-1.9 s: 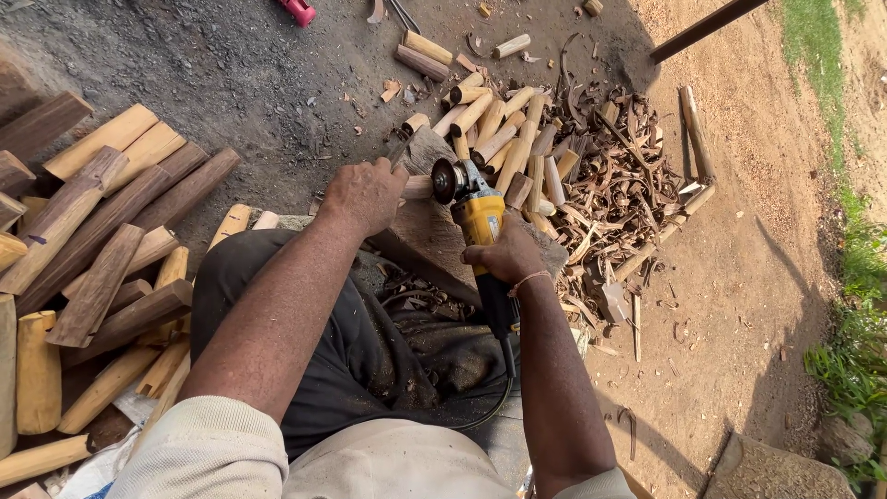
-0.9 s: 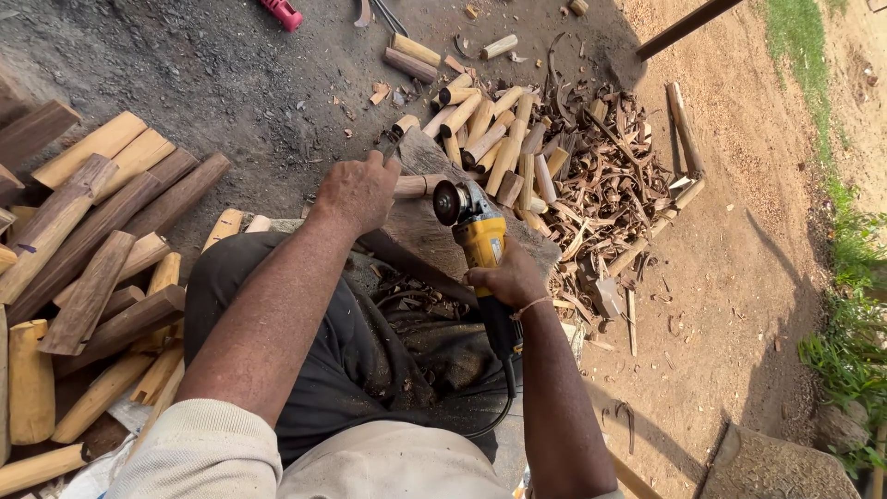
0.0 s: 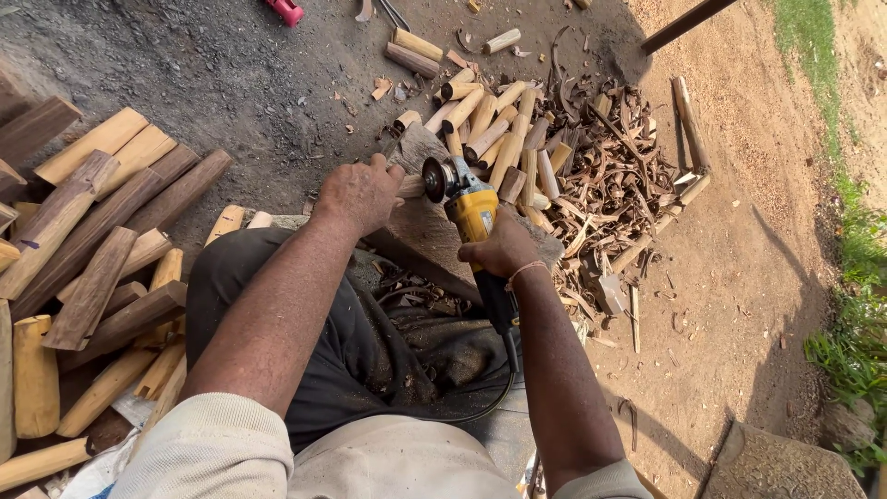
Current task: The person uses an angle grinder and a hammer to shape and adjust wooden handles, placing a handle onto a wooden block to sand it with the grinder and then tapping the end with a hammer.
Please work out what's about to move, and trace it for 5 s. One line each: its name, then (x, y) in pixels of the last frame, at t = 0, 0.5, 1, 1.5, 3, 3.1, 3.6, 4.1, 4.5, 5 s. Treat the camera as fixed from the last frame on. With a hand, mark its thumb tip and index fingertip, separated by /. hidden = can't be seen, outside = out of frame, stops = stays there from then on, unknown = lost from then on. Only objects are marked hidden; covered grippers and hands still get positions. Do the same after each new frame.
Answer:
yellow and black angle grinder: (475, 222) (478, 231) (485, 226) (472, 218) (527, 310) (527, 310) (530, 314) (528, 318) (527, 292) (463, 240)
dark brown grooved wooden handle: (407, 186) (405, 183) (406, 185) (401, 186) (470, 222) (476, 227) (463, 207) (389, 238) (419, 187) (402, 196)
left hand: (400, 200)/(383, 173) (392, 195)/(377, 168) (392, 199)/(380, 171) (379, 197)/(376, 171) (450, 210)/(472, 254) (455, 216)/(481, 265) (470, 242)/(460, 208) (379, 233)/(362, 203) (388, 207)/(387, 173) (390, 213)/(376, 193)
right hand: (462, 257)/(493, 225) (468, 268)/(496, 241) (469, 261)/(490, 226) (462, 257)/(489, 225) (526, 321)/(503, 305) (526, 321)/(504, 303) (529, 322)/(511, 300) (528, 327)/(511, 303) (513, 314)/(516, 279) (453, 273)/(475, 245)

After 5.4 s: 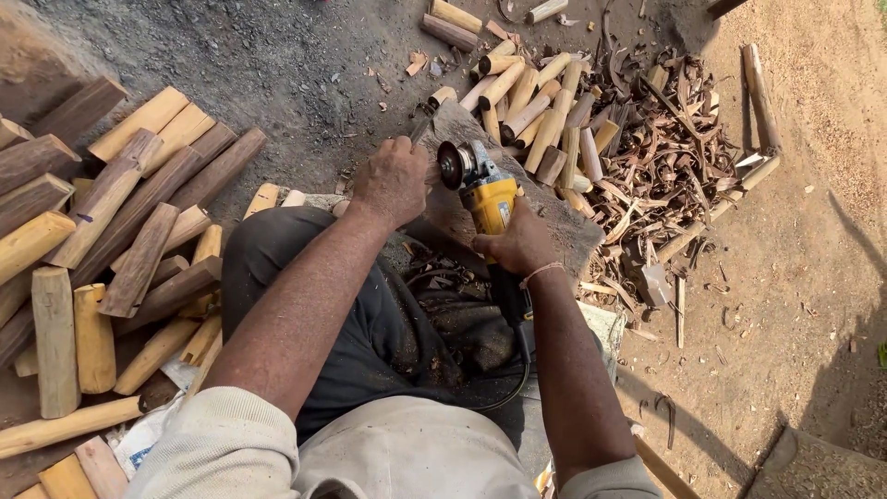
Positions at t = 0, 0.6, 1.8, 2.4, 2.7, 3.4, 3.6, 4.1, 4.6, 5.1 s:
yellow and black angle grinder: (492, 209) (494, 219) (485, 207) (505, 224) (498, 211) (489, 205) (494, 222) (499, 211) (492, 203) (491, 209)
dark brown grooved wooden handle: (435, 169) (436, 167) (431, 166) (453, 159) (440, 161) (433, 162) (440, 164) (441, 161) (434, 160) (434, 160)
right hand: (479, 245)/(509, 219) (481, 252)/(508, 224) (473, 242)/(508, 213) (489, 260)/(517, 229) (486, 244)/(512, 219) (474, 241)/(512, 208) (483, 259)/(514, 229) (486, 246)/(509, 219) (477, 240)/(512, 212) (478, 244)/(515, 215)

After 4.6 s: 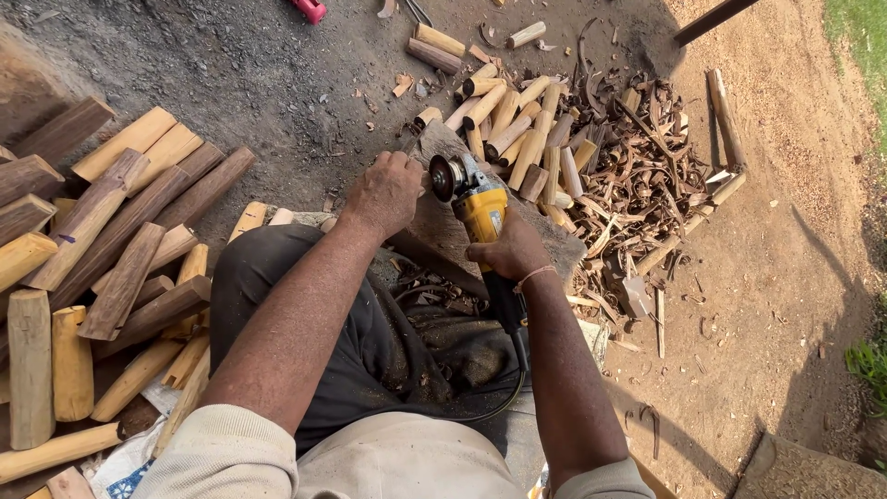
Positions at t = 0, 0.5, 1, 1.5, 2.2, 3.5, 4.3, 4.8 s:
yellow and black angle grinder: (484, 219) (483, 225) (497, 241) (486, 222) (482, 218) (479, 221) (565, 265) (591, 280)
left hand: (420, 190)/(407, 178) (419, 188)/(407, 176) (410, 179)/(407, 168) (418, 192)/(405, 174) (415, 191)/(405, 172) (410, 183)/(402, 177) (527, 375)/(545, 309) (537, 406)/(578, 359)
right hand: (470, 255)/(503, 227) (471, 259)/(506, 230) (486, 273)/(507, 248) (474, 257)/(500, 231) (468, 255)/(506, 219) (466, 256)/(500, 230) (568, 268)/(541, 254) (597, 288)/(564, 264)

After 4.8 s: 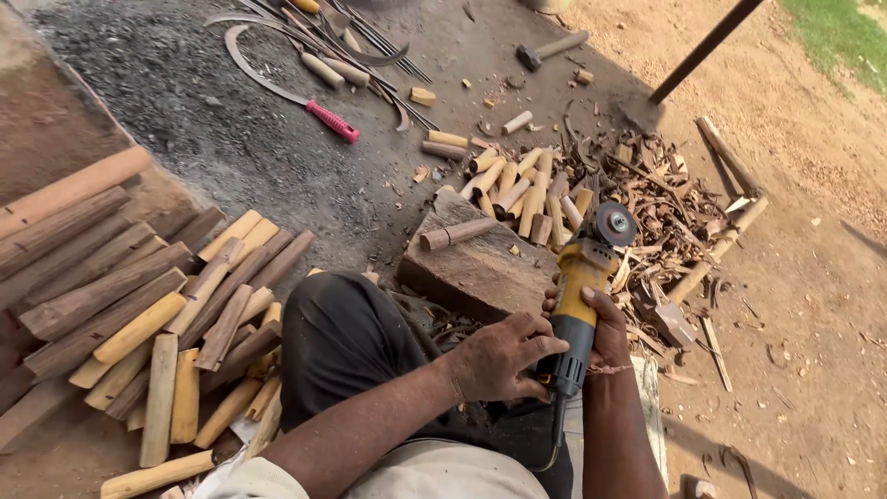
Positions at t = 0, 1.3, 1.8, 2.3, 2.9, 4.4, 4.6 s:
yellow and black angle grinder: (582, 288) outside outside outside outside outside hidden
dark brown grooved wooden handle: (459, 233) (459, 233) (440, 236) (483, 262) (538, 294) (524, 288) (520, 295)
left hand: (546, 401)/(566, 345) outside outside outside outside outside unknown
right hand: (585, 292)/(558, 281) (471, 257)/(479, 228) (467, 239)/(452, 218) (518, 252)/(515, 255) (543, 299)/(541, 300) (529, 304)/(532, 302) (524, 321)/(530, 303)

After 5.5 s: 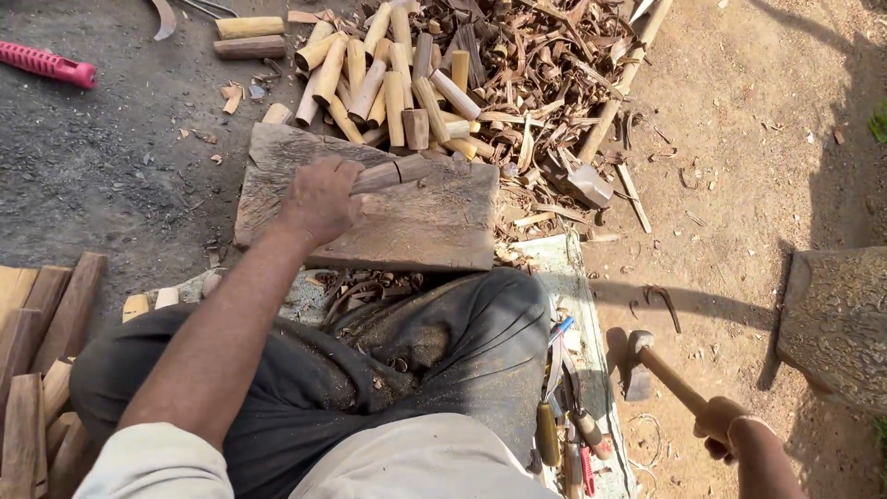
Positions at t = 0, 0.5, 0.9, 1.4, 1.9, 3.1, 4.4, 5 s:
dark brown grooved wooden handle: (381, 176) (404, 190) (406, 190) (402, 194) (399, 195) (394, 188) (363, 195) (382, 73)
long wooden-handled adze hammer: (690, 398) (641, 392) (609, 340) (546, 242) (697, 179) (775, 244) (452, 317) (466, 344)
left hand: (361, 204)/(355, 176) (391, 207)/(388, 181) (397, 208)/(385, 190) (394, 207)/(381, 188) (395, 212)/(380, 197) (386, 204)/(370, 186) (356, 204)/(384, 190) (320, 28)/outside
right hand: (691, 427)/(700, 427) (634, 396)/(632, 385) unknown

